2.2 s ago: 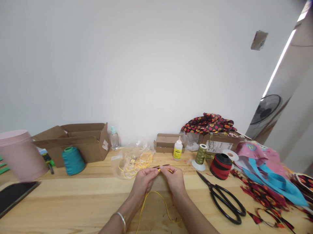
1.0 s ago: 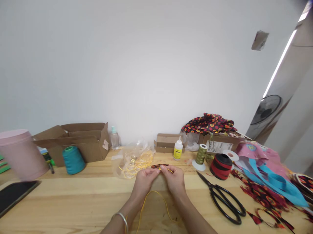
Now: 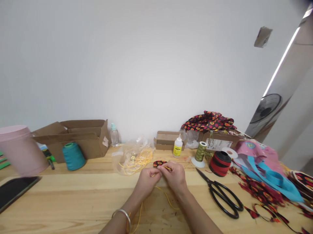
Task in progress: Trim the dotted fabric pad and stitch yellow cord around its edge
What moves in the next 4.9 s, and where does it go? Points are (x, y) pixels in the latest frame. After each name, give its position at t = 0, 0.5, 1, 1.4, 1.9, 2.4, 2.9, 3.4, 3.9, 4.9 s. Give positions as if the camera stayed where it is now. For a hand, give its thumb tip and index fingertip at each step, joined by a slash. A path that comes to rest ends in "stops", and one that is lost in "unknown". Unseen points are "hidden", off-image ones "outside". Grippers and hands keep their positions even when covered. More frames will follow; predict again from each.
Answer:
left hand: (164, 172)/(167, 170) (164, 172)/(164, 174) (164, 174)/(168, 175) (164, 173)/(168, 171) (163, 172)/(165, 169) (165, 172)/(165, 173) (161, 172)/(162, 174) (159, 175)/(159, 182) (161, 173)/(161, 175) (160, 169)/(161, 174)
right hand: (160, 165)/(159, 168) (159, 165)/(160, 170) (159, 164)/(159, 170) (160, 163)/(161, 171) (162, 161)/(162, 169) (161, 164)/(160, 169) (159, 164)/(159, 170) (157, 166)/(158, 173) (167, 158)/(167, 169) (158, 173)/(152, 168)

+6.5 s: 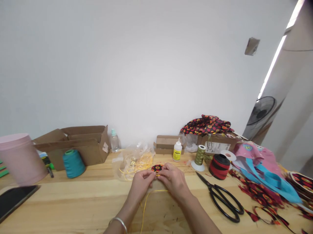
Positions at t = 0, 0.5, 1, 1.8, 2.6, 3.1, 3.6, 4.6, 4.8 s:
left hand: (157, 173)/(157, 176) (158, 173)/(156, 166) (159, 174)/(157, 165) (156, 173)/(155, 170) (156, 178)/(156, 177) (160, 175)/(160, 176) (158, 170)/(160, 175) (159, 170)/(161, 177) (160, 171)/(163, 176)
right hand: (159, 175)/(158, 177) (159, 175)/(156, 177) (159, 173)/(156, 178) (192, 152)/(183, 169) (155, 179)/(153, 179) (160, 174)/(156, 174) (161, 170)/(157, 172) (162, 169)/(158, 171) (163, 168)/(160, 169)

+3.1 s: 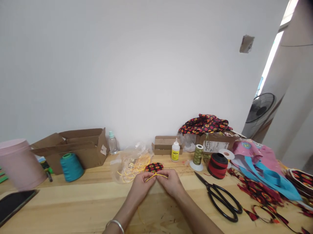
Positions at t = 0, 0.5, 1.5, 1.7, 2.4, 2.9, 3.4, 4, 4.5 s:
left hand: (157, 176)/(158, 177) (155, 172)/(158, 177) (156, 172)/(158, 179) (157, 172)/(160, 177) (159, 173)/(162, 177) (156, 174)/(157, 184) (158, 178)/(159, 190) (158, 176)/(165, 180) (155, 175)/(159, 183)
right hand: (158, 176)/(153, 176) (158, 172)/(155, 174) (159, 171)/(156, 172) (161, 170)/(157, 171) (162, 168)/(159, 172) (160, 172)/(158, 175) (158, 173)/(154, 175) stops

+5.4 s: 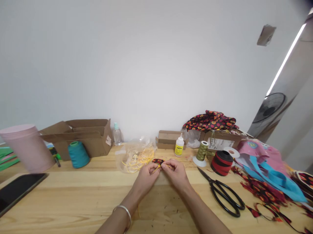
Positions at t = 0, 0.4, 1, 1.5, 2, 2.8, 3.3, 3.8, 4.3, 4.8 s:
round dotted fabric pad: (158, 162) (160, 162) (162, 164) (162, 164) (161, 163) (162, 164) (163, 166) (161, 164) stops
yellow cord: (159, 166) (161, 166) (162, 171) (163, 171) (162, 169) (163, 172) (161, 169) (160, 169) (160, 171) (161, 172)
left hand: (161, 168)/(162, 173) (161, 167)/(163, 168) (163, 172)/(166, 173) (163, 170)/(164, 182) unknown
right hand: (163, 164)/(161, 166) (163, 164)/(161, 166) (162, 166)/(159, 167) (163, 166)/(161, 167) (163, 164)/(161, 166) (163, 165)/(161, 167) (165, 161)/(164, 169) (159, 171)/(156, 169) (161, 171)/(158, 169) (163, 173)/(160, 174)

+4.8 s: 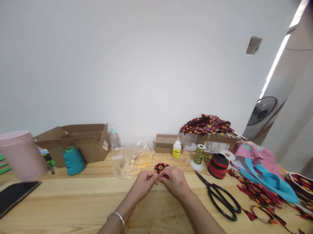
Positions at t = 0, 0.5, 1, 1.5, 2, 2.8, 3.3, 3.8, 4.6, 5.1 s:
left hand: (160, 174)/(159, 184) (159, 175)/(161, 174) (159, 175)/(158, 164) (159, 177)/(158, 168) (158, 176)/(158, 171) (156, 175)/(154, 175) (155, 177)/(156, 177) (158, 174)/(157, 174) (163, 175)/(163, 176) (161, 171)/(161, 177)
right hand: (160, 178)/(158, 179) (160, 177)/(158, 180) (160, 173)/(158, 177) (168, 170)/(168, 174) (165, 165)/(167, 171) (159, 180)/(159, 183) (161, 177)/(162, 181) (160, 169)/(164, 183) (161, 169)/(161, 173) (161, 168)/(160, 172)

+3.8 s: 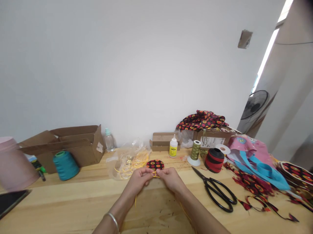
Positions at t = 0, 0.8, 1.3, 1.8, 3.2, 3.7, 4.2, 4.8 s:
right hand: (157, 168)/(161, 182) (157, 168)/(157, 172) stops

